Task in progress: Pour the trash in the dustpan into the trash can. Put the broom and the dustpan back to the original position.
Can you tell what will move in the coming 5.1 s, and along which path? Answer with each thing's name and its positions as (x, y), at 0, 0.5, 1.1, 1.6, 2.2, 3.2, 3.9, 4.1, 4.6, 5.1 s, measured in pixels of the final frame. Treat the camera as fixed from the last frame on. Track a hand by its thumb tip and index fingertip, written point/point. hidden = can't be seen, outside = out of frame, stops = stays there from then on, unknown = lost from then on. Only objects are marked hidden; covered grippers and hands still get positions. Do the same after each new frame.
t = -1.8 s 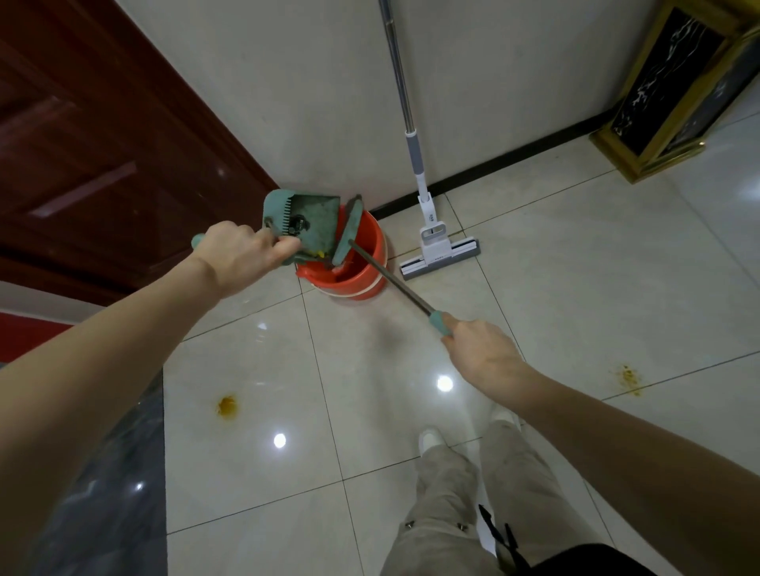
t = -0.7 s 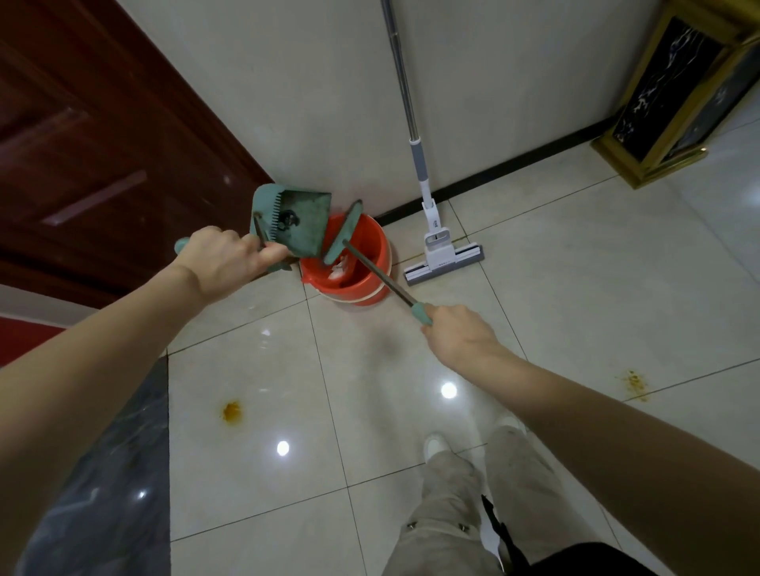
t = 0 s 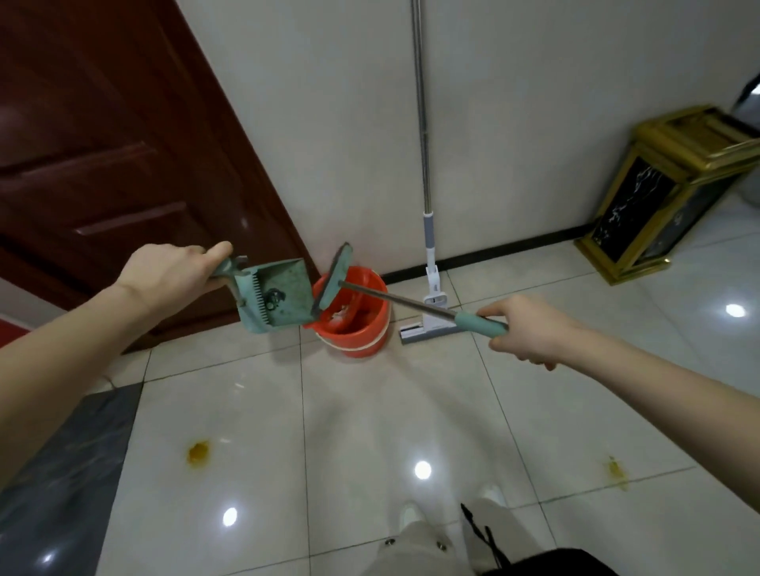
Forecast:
green dustpan: (275, 296) (219, 335) (183, 442) (266, 447) (470, 347) (468, 281) (341, 279) (330, 285) (303, 282) (308, 303)
green broom with yellow tip: (398, 299) (305, 306) (240, 372) (291, 382) (498, 300) (473, 267) (352, 275) (337, 276) (326, 257) (311, 261)
left hand: (220, 279)/(217, 250) (192, 287)/(189, 249) (164, 342)/(149, 313) (260, 352)/(252, 326) (457, 268)/(463, 243) (463, 264)/(466, 250) (359, 278)/(353, 270) (350, 280)/(350, 270) (337, 262)/(307, 235) (336, 266)/(318, 246)
right hand: (493, 338)/(473, 312) (377, 286)/(378, 272) (248, 288)/(236, 259) (252, 301)/(245, 253) (498, 200)/(523, 157) (463, 201)/(484, 180) (328, 225)/(337, 213) (317, 223)/(325, 208) (293, 220)/(309, 203) (279, 220)/(293, 199)

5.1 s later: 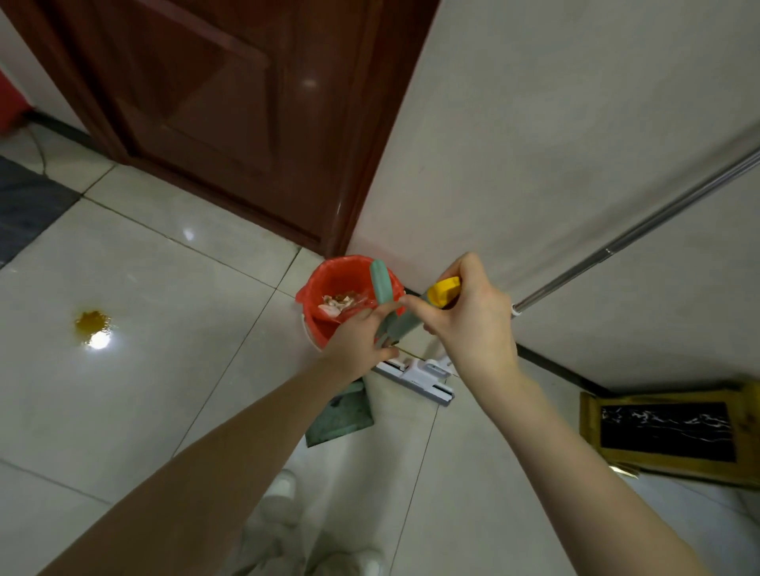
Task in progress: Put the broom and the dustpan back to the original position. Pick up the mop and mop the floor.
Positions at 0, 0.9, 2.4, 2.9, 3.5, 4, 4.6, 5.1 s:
green broom with yellow tip: (384, 341) (394, 340) (441, 376) stops
white sponge mop with metal pole: (617, 246) (617, 246) (617, 246) (677, 205) (688, 274) outside outside outside
left hand: (402, 352)/(399, 304) (401, 352)/(400, 307) (579, 388)/(569, 347) (640, 249)/(641, 211) (683, 287)/(699, 250) outside outside outside
right hand: (400, 294)/(444, 284) (422, 296)/(463, 284) outside outside/(759, 144) outside outside outside unknown

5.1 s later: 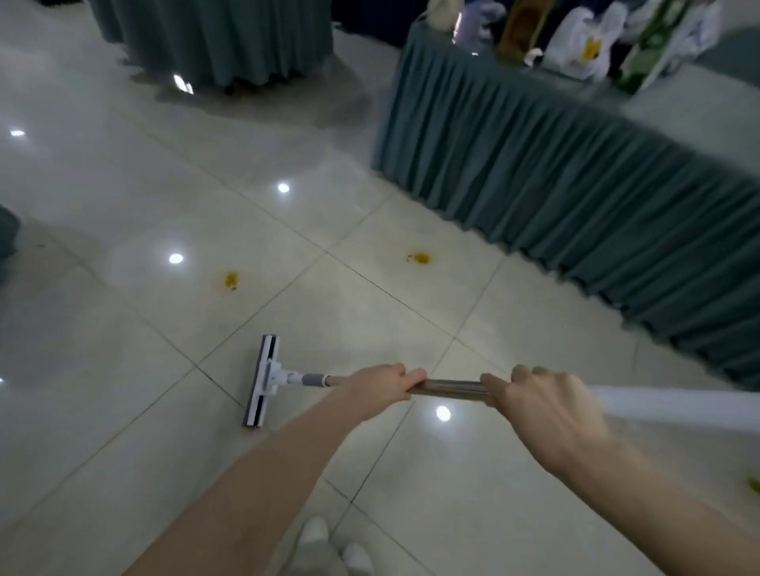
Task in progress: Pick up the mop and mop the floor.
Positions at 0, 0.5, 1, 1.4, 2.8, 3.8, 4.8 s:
white sponge mop with metal pole: (430, 387) (446, 420) (458, 452) (503, 524) (563, 560) (287, 308) (470, 410)
left hand: (408, 393)/(415, 378) (421, 418)/(430, 411) (441, 445)/(440, 421) (493, 507)/(468, 483) (552, 538)/(522, 533) (302, 319)/(295, 321) (468, 408)/(456, 407)
right hand: (499, 388)/(486, 375) (497, 442)/(499, 436) (515, 493)/(502, 481) outside/(540, 555) outside (316, 346)/(309, 325) (532, 453)/(503, 435)

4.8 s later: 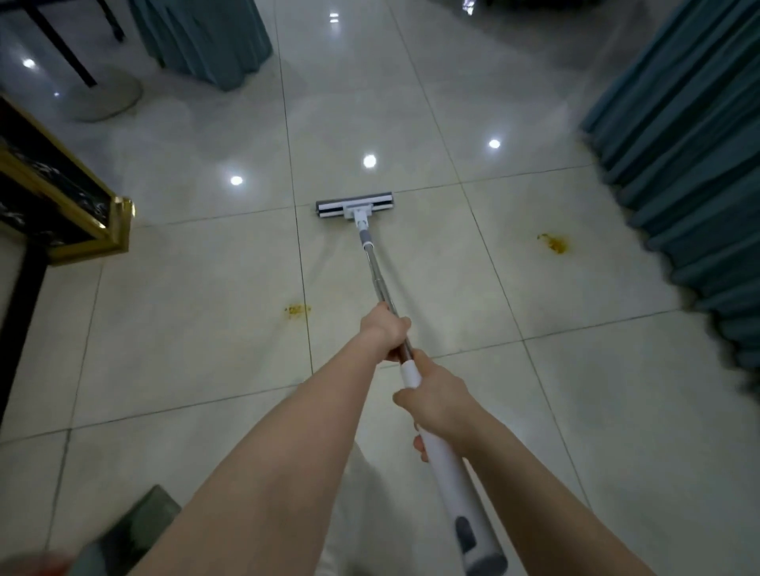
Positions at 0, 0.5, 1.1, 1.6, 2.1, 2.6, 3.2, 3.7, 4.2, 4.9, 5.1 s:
white sponge mop with metal pole: (386, 303) (375, 413) (257, 363) outside outside outside (211, 512) outside outside (601, 567) (597, 453)
left hand: (405, 322)/(398, 318) (403, 444)/(385, 427) (277, 373)/(280, 358) outside outside outside (248, 514)/(252, 493) outside outside outside/(579, 547) (590, 491)/(570, 463)
right hand: (405, 391)/(400, 356) outside/(405, 494) (218, 480)/(237, 424) outside unknown

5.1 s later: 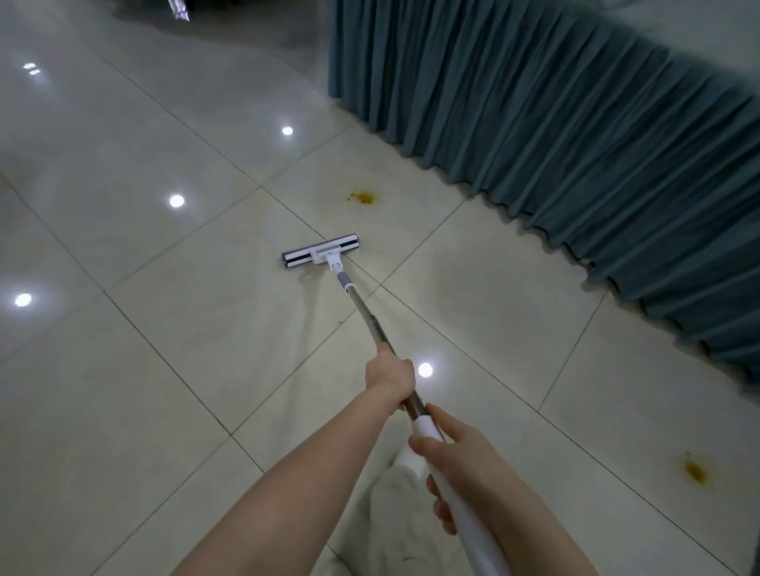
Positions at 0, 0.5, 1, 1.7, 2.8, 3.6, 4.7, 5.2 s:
white sponge mop with metal pole: (379, 336) (374, 172) (352, 104) (430, 200) (386, 150) (427, 287) outside outside
left hand: (401, 360)/(390, 352) (387, 199)/(382, 202) (363, 131)/(361, 132) (438, 230)/(431, 227) (388, 172)/(384, 172) (434, 313)/(426, 294) outside outside
right hand: (418, 432)/(420, 386) (399, 196)/(392, 190) (375, 125)/(363, 118) (455, 246)/(446, 224) (389, 189)/(393, 161) (451, 370)/(455, 322) outside outside

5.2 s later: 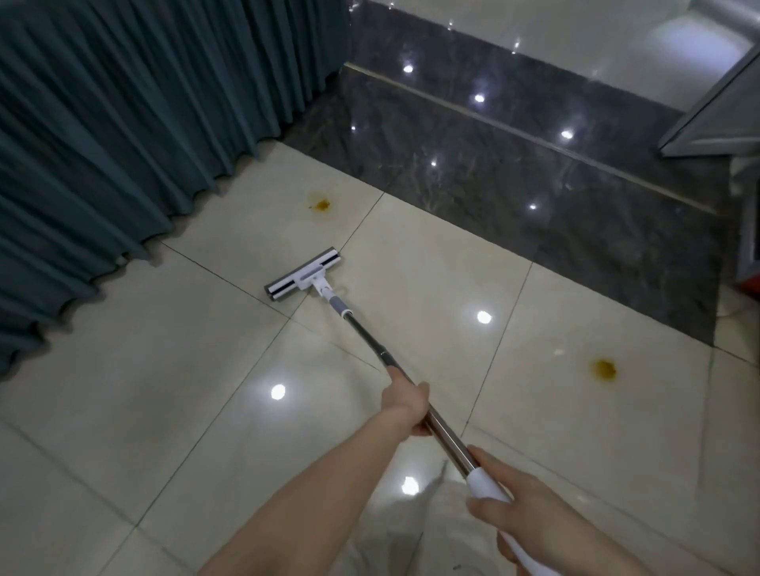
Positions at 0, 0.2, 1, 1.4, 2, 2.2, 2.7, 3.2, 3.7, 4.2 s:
white sponge mop with metal pole: (391, 363) (349, 392) outside (116, 507) (161, 308) (182, 251) (229, 157) (239, 124) (224, 210) (228, 210)
left hand: (422, 386)/(402, 373) (379, 414)/(365, 398) outside/(186, 555) (153, 518)/(161, 505) (189, 331)/(200, 331) (203, 276)/(212, 279) (241, 181)/(248, 187) (251, 152)/(255, 155) (248, 243)/(250, 242) (253, 243)/(254, 249)
right hand: (469, 507)/(459, 445) (386, 549)/(397, 478) outside outside (87, 402)/(131, 338) (117, 320)/(160, 274) (185, 193)/(213, 173) (200, 150)/(231, 131) (166, 271)/(188, 267) (177, 272)/(193, 275)

